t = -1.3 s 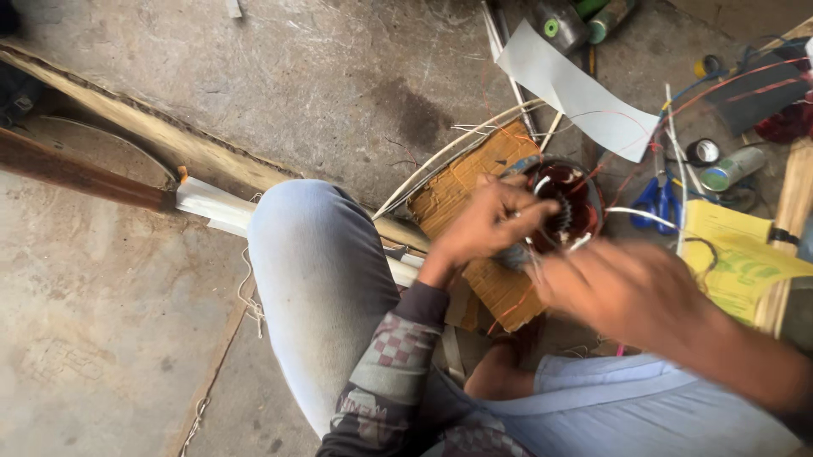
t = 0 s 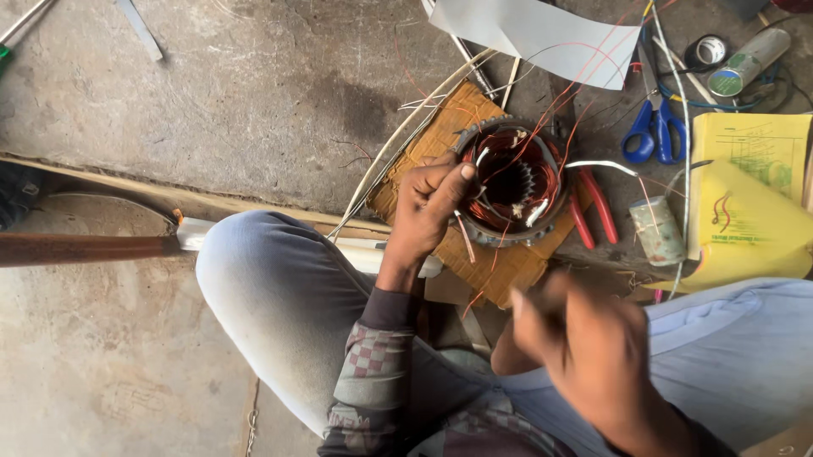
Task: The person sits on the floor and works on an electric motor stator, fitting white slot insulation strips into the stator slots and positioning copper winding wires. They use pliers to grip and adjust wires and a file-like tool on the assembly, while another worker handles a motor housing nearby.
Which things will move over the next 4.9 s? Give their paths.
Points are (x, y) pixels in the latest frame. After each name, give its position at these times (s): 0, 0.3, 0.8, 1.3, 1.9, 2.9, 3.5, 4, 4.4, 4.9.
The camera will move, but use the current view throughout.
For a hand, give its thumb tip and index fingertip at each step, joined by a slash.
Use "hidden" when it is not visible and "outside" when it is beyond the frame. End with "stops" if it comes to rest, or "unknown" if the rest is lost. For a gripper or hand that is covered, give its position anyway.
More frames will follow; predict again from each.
yellow hacksaw blade scraper: hidden (495, 266) (479, 274) (571, 305) (621, 347) (546, 273) (517, 268) (481, 283) (527, 341) (576, 192)
copper lead wire with white sleeve: (465, 237) (465, 240) (467, 236) (466, 208) hidden (456, 202) (465, 218) (472, 230) (484, 231) (472, 241)
left hand: (472, 172)/(456, 205) (467, 176)/(449, 206) (472, 173)/(451, 204) (445, 149)/(452, 190) (456, 163)/(453, 203) (455, 165)/(452, 202) (457, 163)/(460, 198) (468, 171)/(452, 205) stops
right hand: (499, 281)/(516, 289) (452, 239)/(475, 240) (456, 248)/(468, 248) (503, 318)/(505, 270) (468, 365)/(479, 318) (461, 251)/(478, 214) (450, 252)/(460, 217) (459, 243)/(467, 252) (458, 288)/(474, 292) (450, 246)/(469, 219)

